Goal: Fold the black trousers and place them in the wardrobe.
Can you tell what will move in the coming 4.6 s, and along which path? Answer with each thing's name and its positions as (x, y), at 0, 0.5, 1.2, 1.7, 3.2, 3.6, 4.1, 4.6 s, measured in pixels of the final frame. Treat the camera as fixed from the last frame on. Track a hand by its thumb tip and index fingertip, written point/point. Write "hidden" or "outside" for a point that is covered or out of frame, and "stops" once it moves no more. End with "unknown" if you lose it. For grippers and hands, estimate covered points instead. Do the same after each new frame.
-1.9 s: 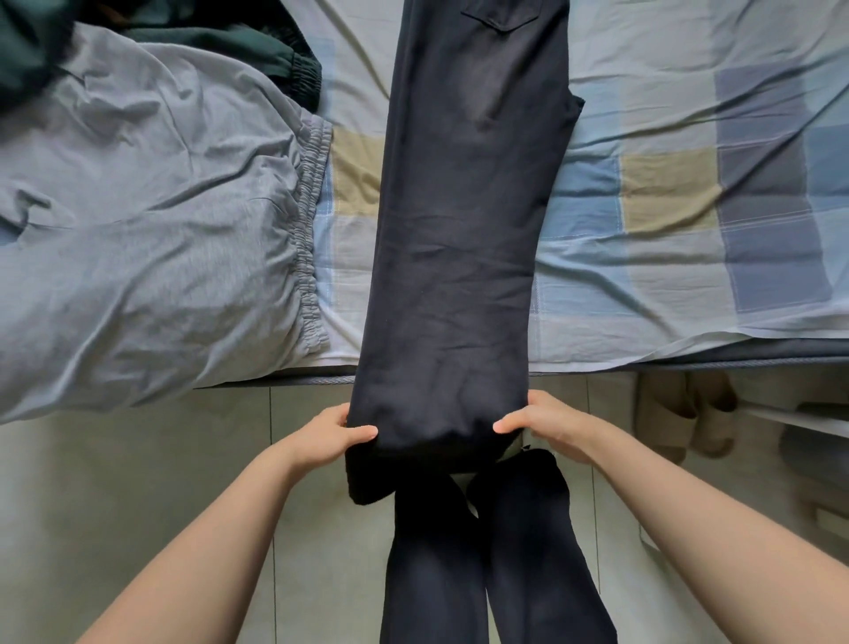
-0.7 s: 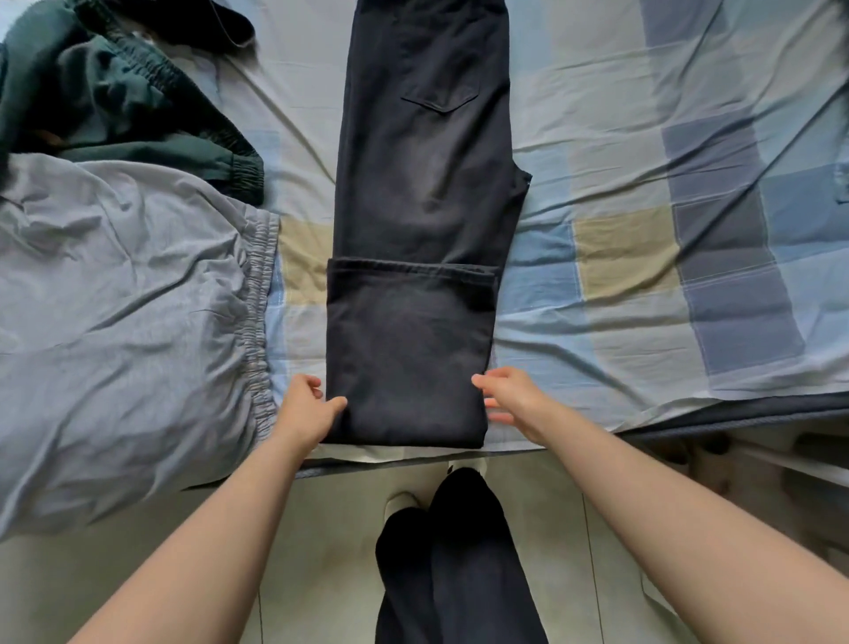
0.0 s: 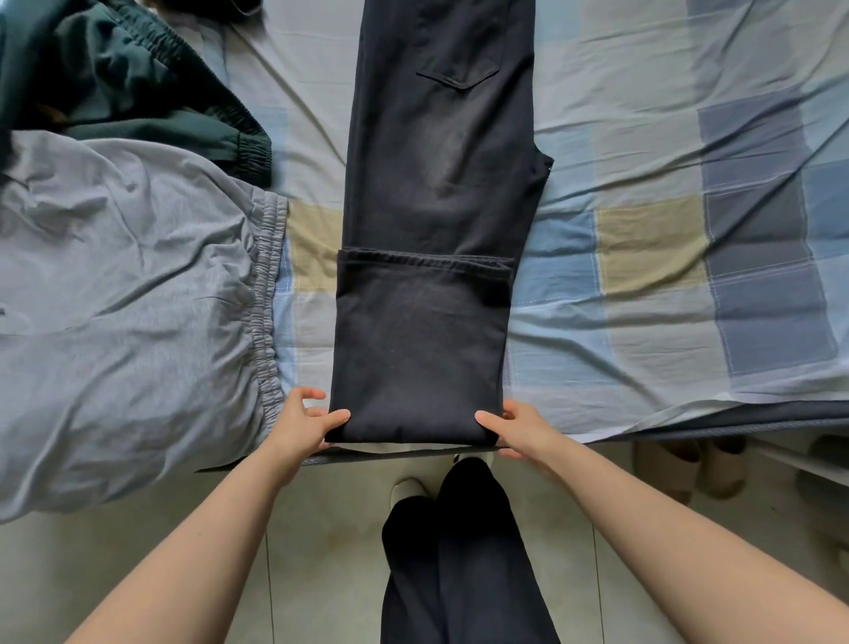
black trousers: (438, 212) (450, 212) (453, 111) (450, 120) (452, 133) (458, 128) (441, 116) (440, 123)
left hand: (346, 415)/(327, 400) (362, 452)/(366, 393) (379, 254)/(381, 233) (397, 269)/(415, 244) (421, 117)/(438, 45) (466, 124)/(472, 118) (428, 114)/(433, 108) (362, 119)/(402, 80)
right hand: (477, 414)/(479, 412) (551, 424)/(549, 381) (555, 241)/(546, 251) (471, 242)/(461, 255) (541, 199)/(534, 208) (542, 204)/(546, 208) (513, 169)/(504, 191) (560, 169)/(516, 153)

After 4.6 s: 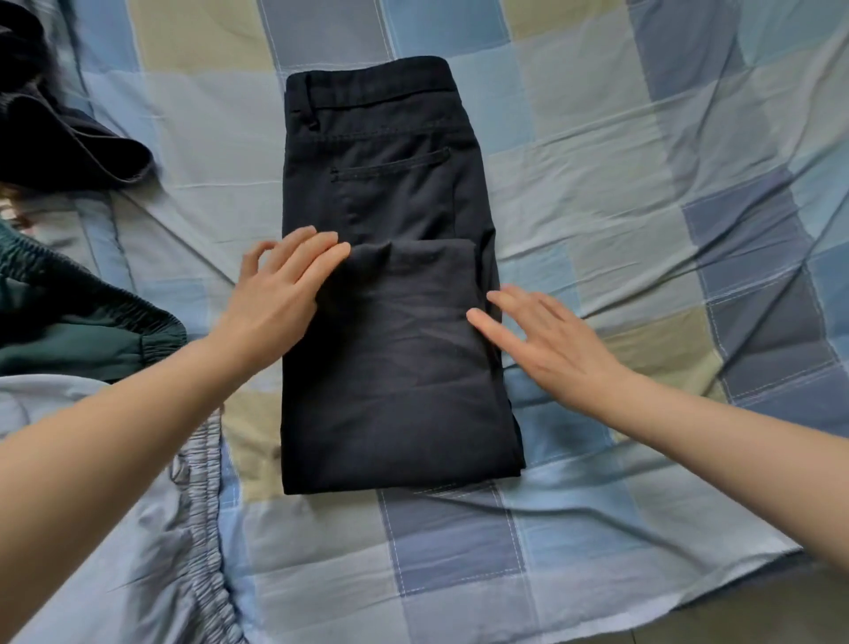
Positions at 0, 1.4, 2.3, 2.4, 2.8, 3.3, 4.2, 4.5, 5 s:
black trousers: (391, 285) (403, 317) (398, 325) (396, 324) (397, 322) (409, 380) hidden hidden hidden
left hand: (296, 290)/(337, 243) (327, 385)/(334, 374) (295, 337)/(263, 319) (321, 337)/(264, 309) (355, 362)/(318, 324) (334, 413)/(305, 376) unknown
right hand: (545, 324)/(489, 304) (507, 337)/(494, 314) (498, 255)/(535, 233) (476, 281)/(509, 236) (455, 333)/(478, 279) (485, 373)/(505, 316) unknown

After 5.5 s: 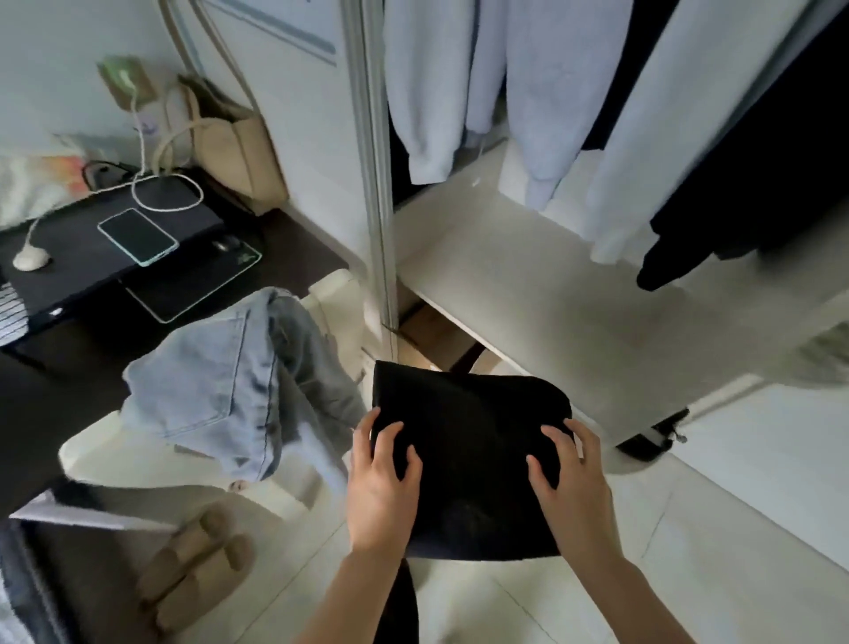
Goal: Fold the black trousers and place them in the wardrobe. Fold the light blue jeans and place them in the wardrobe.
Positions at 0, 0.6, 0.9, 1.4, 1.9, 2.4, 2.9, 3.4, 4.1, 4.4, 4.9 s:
black trousers: (471, 458) (547, 307) (562, 323) (581, 323) (564, 327) (564, 327) (564, 327) (564, 327) (564, 327) (564, 327) hidden
light blue jeans: (245, 385) (245, 385) (245, 385) (245, 385) (245, 385) (245, 385) (245, 385) (256, 377) (174, 342) (152, 354) (121, 446)
left hand: (412, 448)/(403, 425) (508, 287)/(509, 275) (508, 357)/(521, 325) (513, 345)/(546, 321) (489, 369)/(515, 338) (396, 355)/(397, 328) (138, 380)/(150, 353) (124, 357)/(144, 360) (105, 307)/(102, 239) (40, 336)/(20, 316) outside
right hand: (528, 462)/(540, 434) (594, 325)/(607, 318) (561, 368)/(586, 351) (579, 386)/(599, 358) (560, 396)/(589, 367) (425, 359)/(432, 332) (232, 314)/(226, 297) (234, 299)/(263, 305) (7, 184)/(74, 242) (51, 198)/(33, 209) (76, 348)/(146, 343)

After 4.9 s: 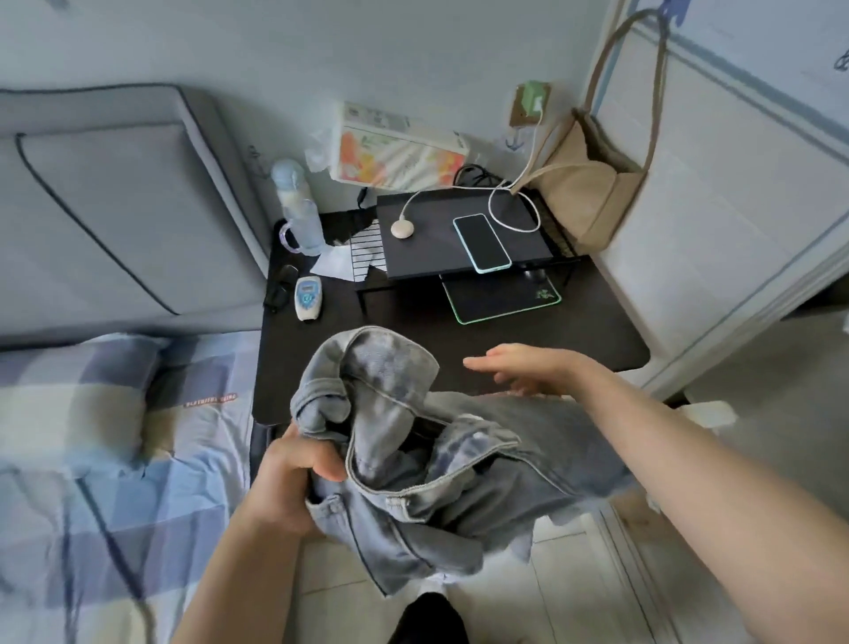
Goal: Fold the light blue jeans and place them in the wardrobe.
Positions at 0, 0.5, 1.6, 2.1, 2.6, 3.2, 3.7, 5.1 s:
light blue jeans: (444, 465) (369, 571) outside hidden outside outside outside outside
left hand: (356, 453)/(406, 378) outside unknown
right hand: (460, 363)/(483, 369) (369, 416)/(380, 437) unknown

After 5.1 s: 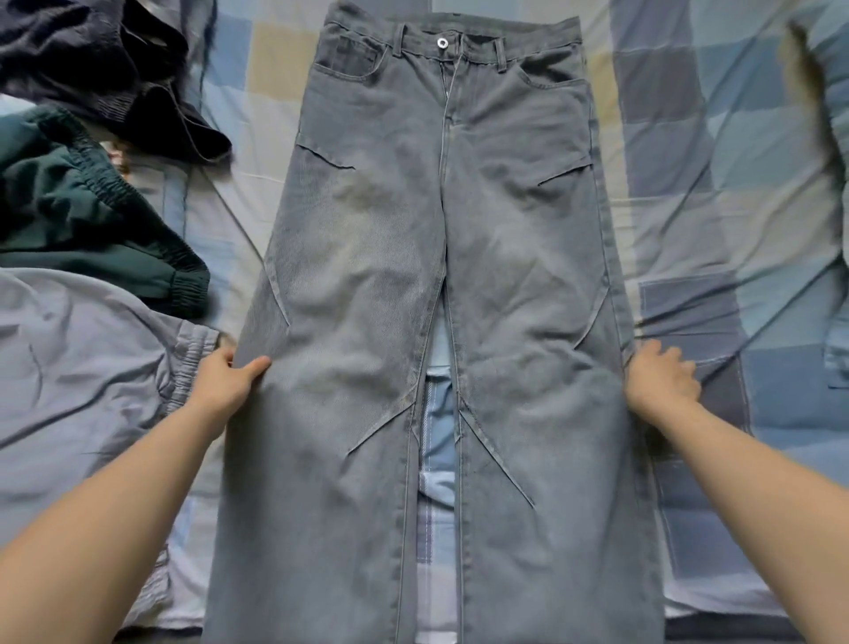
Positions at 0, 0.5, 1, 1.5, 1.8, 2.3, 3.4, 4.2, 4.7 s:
light blue jeans: (442, 305) (429, 318) (435, 324) (440, 325) (448, 310) (443, 299) (367, 264) (364, 240) (382, 246)
left hand: (268, 356)/(262, 355) (221, 438)/(220, 434) (237, 519)/(222, 470) (455, 423)/(475, 384) (481, 357)/(471, 355) (568, 390)/(543, 333) (307, 293)/(282, 297) (302, 214)/(290, 217) (325, 99)/(315, 106)
right hand: (636, 366)/(652, 358) (382, 393)/(412, 379) (471, 413)/(473, 406) (605, 347)/(640, 350) (557, 307)/(554, 283) (577, 280)/(575, 276) (328, 197)/(319, 207) (323, 78)/(318, 79) (398, 60)/(433, 28)

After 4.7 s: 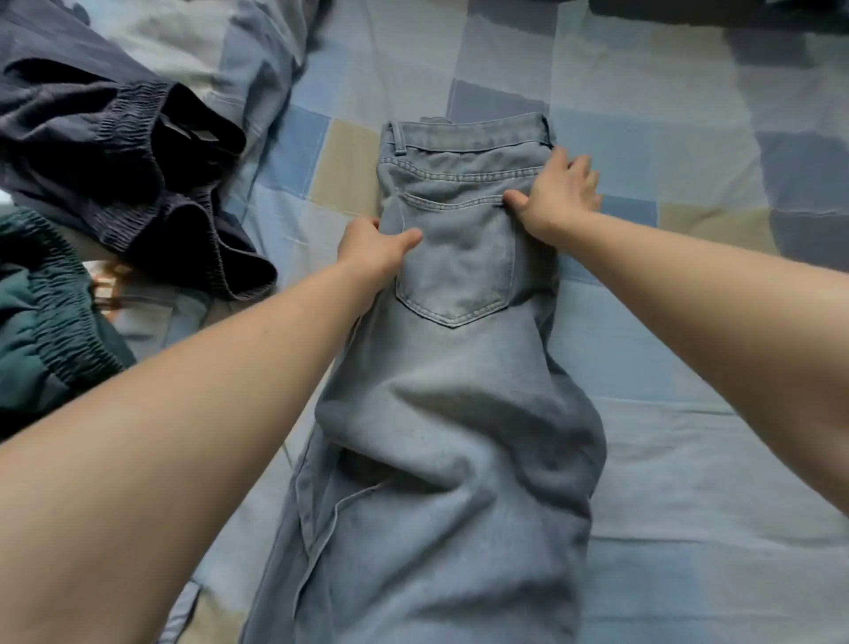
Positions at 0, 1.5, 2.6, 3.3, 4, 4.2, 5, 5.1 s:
light blue jeans: (458, 425) (445, 432) (464, 462) (455, 518) (446, 569) (453, 603) outside outside
left hand: (416, 231)/(397, 233) (395, 263)/(386, 262) (395, 315)/(358, 337) (359, 438)/(334, 441) outside/(246, 564) outside outside outside
right hand: (513, 192)/(563, 161) (526, 343)/(530, 367) (620, 344)/(612, 384) (580, 428)/(567, 448) outside outside outside outside

